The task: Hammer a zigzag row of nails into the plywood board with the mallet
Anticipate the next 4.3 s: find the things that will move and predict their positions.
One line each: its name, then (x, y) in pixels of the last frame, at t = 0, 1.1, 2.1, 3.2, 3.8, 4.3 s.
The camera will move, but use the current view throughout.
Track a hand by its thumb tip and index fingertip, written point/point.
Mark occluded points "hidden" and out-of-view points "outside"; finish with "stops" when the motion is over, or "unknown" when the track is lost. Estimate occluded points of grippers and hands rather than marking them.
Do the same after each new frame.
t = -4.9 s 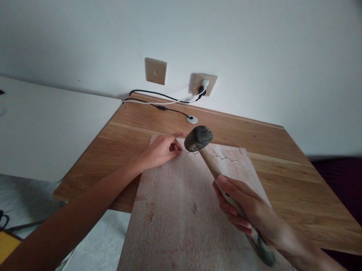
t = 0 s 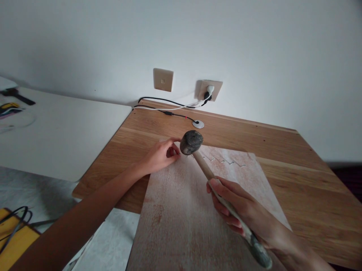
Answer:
rubber mallet with wooden handle: (210, 176) (205, 181) (209, 179) (204, 181) (209, 183) (269, 227)
right hand: (207, 178)/(208, 195) (204, 182)/(206, 200) (207, 180)/(206, 197) (201, 182)/(207, 202) (205, 185)/(209, 205) (263, 234)/(261, 260)

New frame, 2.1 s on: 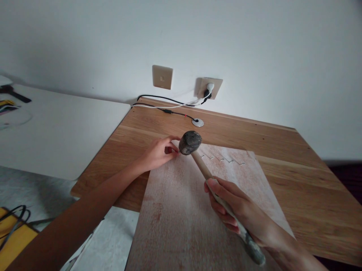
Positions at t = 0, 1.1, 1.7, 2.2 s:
rubber mallet with wooden handle: (209, 177) (203, 179) (208, 181) (268, 224)
right hand: (206, 178)/(206, 195) (200, 180)/(206, 200) (205, 183)/(208, 203) (262, 231)/(259, 256)

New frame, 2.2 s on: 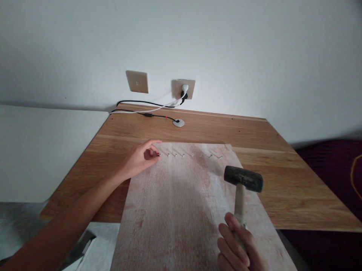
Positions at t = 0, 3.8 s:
rubber mallet with wooden handle: (240, 211) (316, 180)
plywood board: (189, 205) (291, 181)
left hand: (159, 158)/(162, 145) (244, 210)/(236, 163)
right hand: (233, 219)/(236, 243) (298, 252)/(297, 238)

